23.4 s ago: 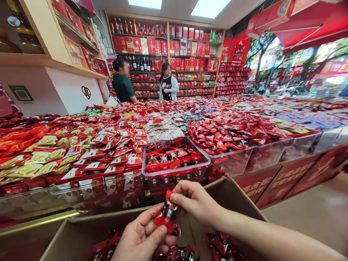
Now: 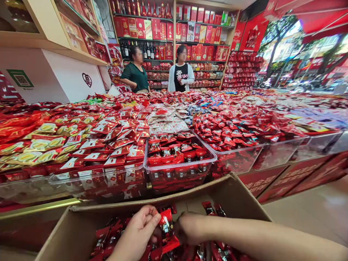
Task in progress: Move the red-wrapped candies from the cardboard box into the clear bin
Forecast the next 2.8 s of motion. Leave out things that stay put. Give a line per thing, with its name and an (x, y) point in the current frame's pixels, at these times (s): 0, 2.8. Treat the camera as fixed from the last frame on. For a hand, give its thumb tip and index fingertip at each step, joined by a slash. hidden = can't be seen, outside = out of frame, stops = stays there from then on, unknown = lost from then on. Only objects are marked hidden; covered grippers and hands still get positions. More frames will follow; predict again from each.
left hand: (162, 212)/(159, 221) (167, 221)/(166, 210)
right hand: (180, 245)/(184, 248) (164, 218)/(170, 228)

